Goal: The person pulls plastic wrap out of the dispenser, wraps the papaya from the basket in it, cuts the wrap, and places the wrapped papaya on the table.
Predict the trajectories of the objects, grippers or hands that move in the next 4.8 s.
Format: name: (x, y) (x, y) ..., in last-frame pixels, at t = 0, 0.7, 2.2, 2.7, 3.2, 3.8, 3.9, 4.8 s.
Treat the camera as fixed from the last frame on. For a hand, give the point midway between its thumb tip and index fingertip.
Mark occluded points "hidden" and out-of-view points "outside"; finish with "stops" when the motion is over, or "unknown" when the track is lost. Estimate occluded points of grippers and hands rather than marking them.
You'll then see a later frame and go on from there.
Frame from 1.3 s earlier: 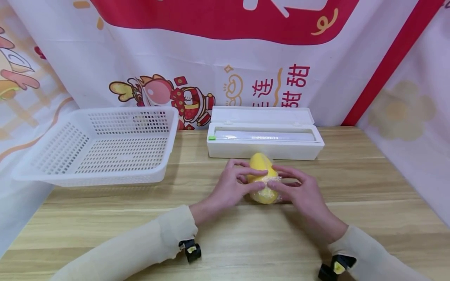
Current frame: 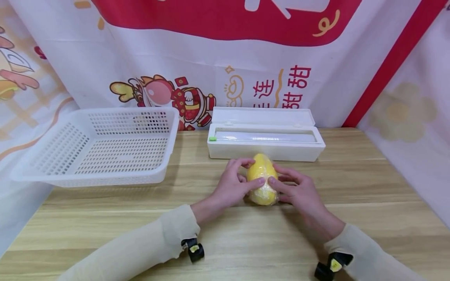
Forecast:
left hand: (256, 169) (256, 168) (253, 169) (248, 160) (250, 166) (257, 186) (258, 190) (264, 189)
right hand: (267, 171) (267, 170) (272, 161) (272, 172) (272, 176) (272, 183) (272, 183) (267, 180)

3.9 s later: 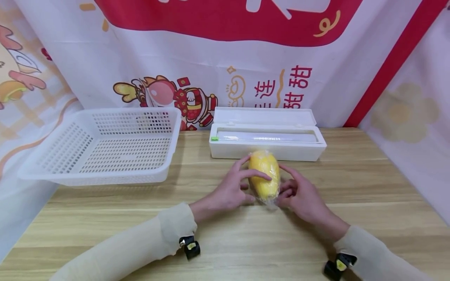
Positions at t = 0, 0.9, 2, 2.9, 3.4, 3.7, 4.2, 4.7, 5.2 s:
left hand: (260, 189) (265, 188) (261, 187) (260, 180) (259, 180) (259, 181) (260, 170) (258, 170) (256, 168)
right hand: (274, 182) (269, 179) (264, 186) (265, 178) (264, 181) (264, 180) (268, 179) (273, 169) (279, 163)

